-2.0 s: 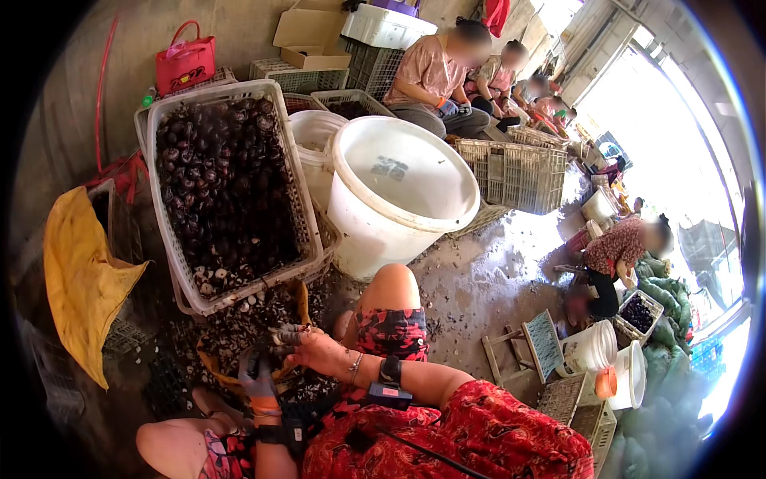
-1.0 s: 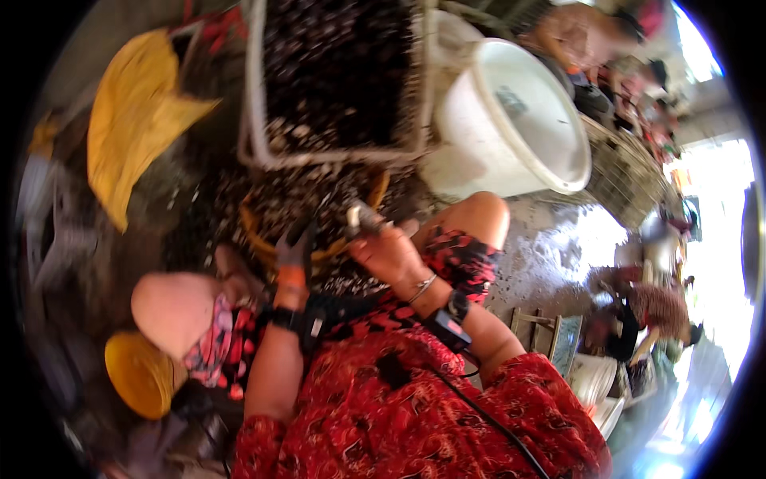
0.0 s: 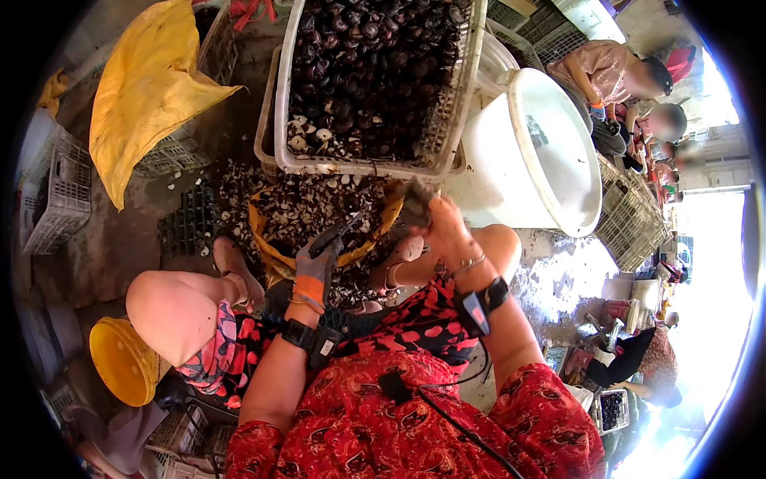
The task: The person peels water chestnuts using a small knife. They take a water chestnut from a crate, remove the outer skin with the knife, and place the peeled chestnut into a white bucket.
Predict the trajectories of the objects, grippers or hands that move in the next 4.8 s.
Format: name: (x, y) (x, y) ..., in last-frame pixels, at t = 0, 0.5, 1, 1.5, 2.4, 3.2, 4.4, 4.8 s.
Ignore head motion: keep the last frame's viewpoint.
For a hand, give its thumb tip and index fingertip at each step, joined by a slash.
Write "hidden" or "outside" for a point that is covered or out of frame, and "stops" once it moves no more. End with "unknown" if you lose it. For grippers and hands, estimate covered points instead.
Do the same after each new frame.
small peeling knife: (342, 229) (343, 222) (354, 207) (352, 223) (371, 248) (371, 230) (355, 236) (358, 231)
water chestnut: hidden (390, 150) (369, 230) (364, 246) (384, 252) (374, 256) (398, 230) (360, 270)
left hand: (331, 240)/(331, 229) (333, 236)/(332, 227) (347, 232)/(349, 218) (347, 244)/(354, 230) (363, 259)/(367, 244) (359, 250)/(362, 234) (340, 250)/(340, 236) (343, 249)/(344, 238)
right hand: (417, 186)/(405, 191) (402, 155)/(396, 141) (379, 242)/(373, 223) (372, 260)/(375, 244) (395, 263)/(382, 245) (379, 269)/(380, 249) (409, 245)/(403, 223) (366, 283)/(362, 266)

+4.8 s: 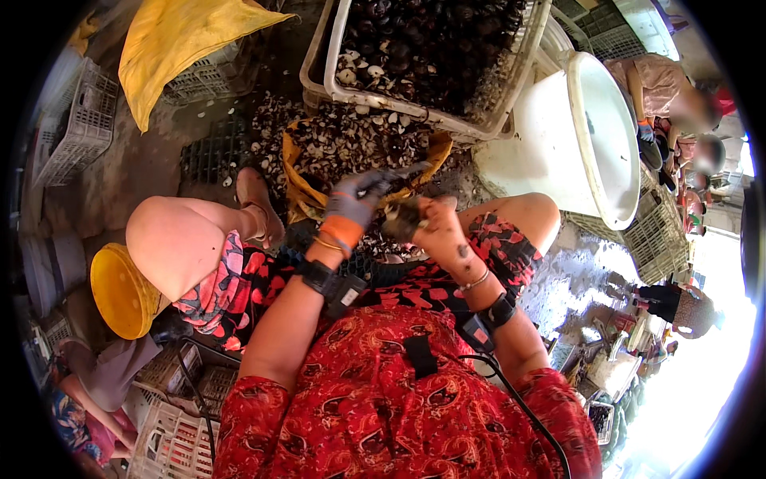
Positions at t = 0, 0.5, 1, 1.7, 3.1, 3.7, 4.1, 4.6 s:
small peeling knife: (400, 172) (410, 189) (386, 167) (410, 193) (396, 183) (387, 172) (409, 187) (389, 180)
water chestnut: (396, 213) (423, 197) (424, 188) (421, 200) (417, 192) (423, 188) (425, 191) (420, 193)
left hand: (381, 188)/(384, 178) (390, 195)/(396, 179) (374, 183)/(383, 169) (402, 199)/(410, 187) (388, 188)/(395, 177) (380, 188)/(382, 173) (396, 198)/(409, 186) (384, 190)/(385, 178)
right hand: (400, 228)/(399, 209) (425, 202)/(427, 180) (444, 194)/(430, 182) (450, 200)/(438, 185) (436, 199)/(429, 179) (442, 193)/(432, 174) (444, 193)/(435, 180) (450, 200)/(434, 183)

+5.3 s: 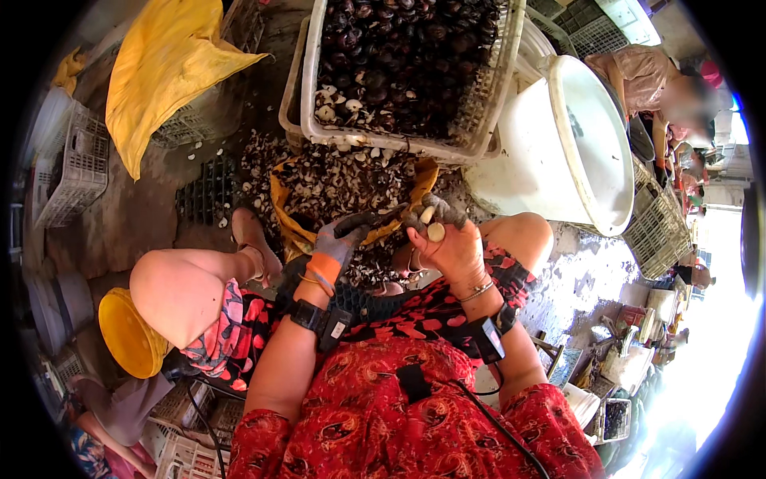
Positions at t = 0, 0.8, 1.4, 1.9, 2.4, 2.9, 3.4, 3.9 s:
small peeling knife: (378, 218) (381, 213) (364, 205) (363, 190) (376, 192) (365, 204) (340, 194) (349, 194)
water chestnut: hidden hidden (442, 125) (417, 139) (385, 228) (407, 220) (422, 168) hidden
left hand: (362, 227)/(364, 217) (366, 225)/(368, 219) (352, 221)/(353, 211) (352, 207)/(353, 195) (369, 220)/(375, 209) (362, 222)/(362, 209) (329, 212)/(328, 200) (337, 209)/(336, 198)
right hand: (449, 209)/(431, 199) (422, 133)/(437, 140) (446, 126)/(444, 123) (429, 137)/(415, 131) (381, 242)/(388, 226) (399, 236)/(404, 215) (424, 168)/(418, 157) (420, 132)/(435, 137)

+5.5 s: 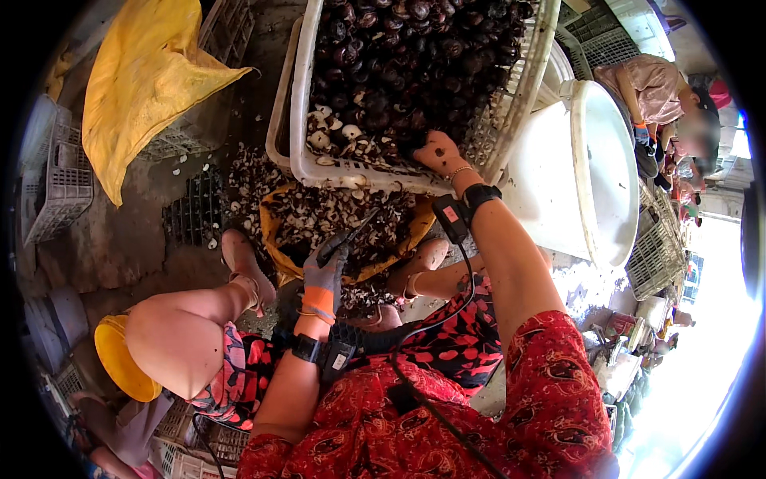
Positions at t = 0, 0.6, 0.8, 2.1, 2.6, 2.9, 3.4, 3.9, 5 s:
small peeling knife: (356, 231) (349, 218) (380, 230) (387, 272) (365, 254) (385, 263) (374, 248) (368, 242) (387, 267)
water chestnut: (409, 144) (405, 196) (387, 255) (409, 289) (413, 303) (416, 291) (419, 299) (410, 298) (415, 281)
left hand: (341, 249)/(341, 237) (339, 244)/(338, 225) (369, 261)/(373, 245) (372, 278)/(374, 263) (358, 272)/(357, 261) (360, 278)/(362, 262) (358, 265)/(357, 252) (353, 263)/(350, 246) (369, 274)/(371, 262)
right hand: (419, 151)/(433, 154) (414, 204)/(403, 193) (396, 264)/(385, 245) (410, 306)/(408, 282) (412, 320)/(405, 292) (411, 313)/(409, 280) (413, 322)/(412, 291) (402, 321)/(403, 290) (417, 302)/(415, 277)

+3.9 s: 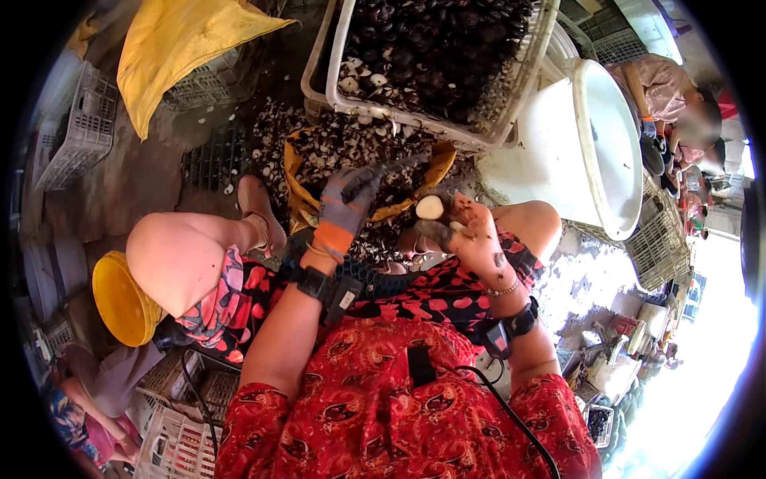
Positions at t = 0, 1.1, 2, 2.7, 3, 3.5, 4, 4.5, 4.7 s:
small peeling knife: (390, 168) (407, 190) (407, 198) (412, 203) (409, 193) (367, 183) (350, 177) (365, 182) (355, 181)
water chestnut: (430, 208) (434, 198) (404, 220) (423, 209) (428, 204) (425, 208) (405, 184) (406, 186) (403, 191)
left hand: (374, 186)/(372, 172) (389, 196)/(391, 185) (396, 211)/(397, 195) (391, 206)/(404, 198) (382, 200)/(394, 189) (355, 192)/(356, 180) (352, 184)/(357, 170) (359, 186)/(365, 172) (360, 185)/(363, 170)
right hand: (421, 230)/(423, 203) (435, 219)/(434, 195) (406, 231)/(405, 210) (424, 220)/(423, 194) (425, 220)/(426, 190) (427, 231)/(419, 194) (417, 191)/(423, 185) (414, 194)/(414, 180) (412, 196)/(413, 185)

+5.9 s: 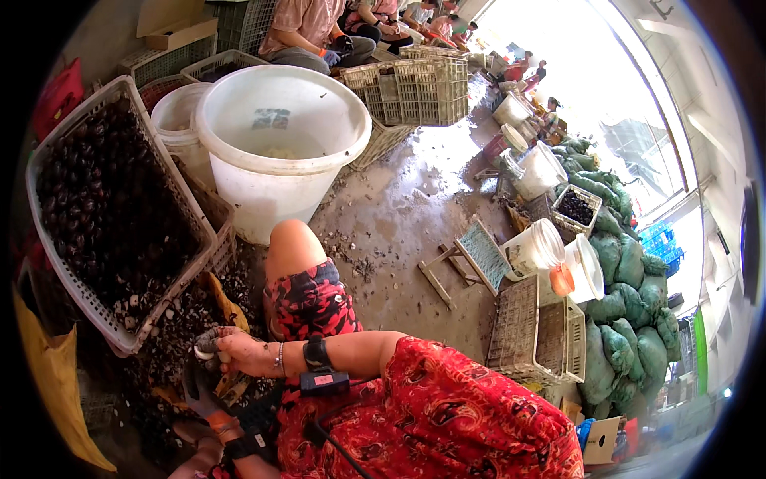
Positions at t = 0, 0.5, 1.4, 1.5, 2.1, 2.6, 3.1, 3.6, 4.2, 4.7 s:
small peeling knife: (191, 370) (190, 378) (197, 357) (202, 357) (215, 349) (206, 359) (209, 349) (207, 348) (185, 344) (196, 339)
water chestnut: (203, 351) (203, 354) (214, 345) (217, 340) (223, 349) (222, 342) (223, 309) hidden hidden hidden
water chestnut: hidden hidden hidden hidden hidden hidden hidden hidden (175, 263) (215, 347)
left hand: (195, 373)/(187, 363) (196, 373)/(189, 362) (201, 370)/(195, 360) (204, 368)/(197, 358) (216, 362)/(207, 352) (208, 366)/(204, 358) (209, 363)/(205, 356) (208, 361)/(205, 355) (189, 360)/(191, 352) (204, 358)/(203, 344)
right hand: (214, 345)/(203, 339) (212, 342)/(205, 344) (224, 335)/(211, 333) (225, 328)/(216, 328) (231, 336)/(219, 332) (228, 323)/(222, 332) (219, 290)/(210, 302) (196, 234)/(197, 232) (182, 267)/(173, 265) (226, 349)/(213, 344)

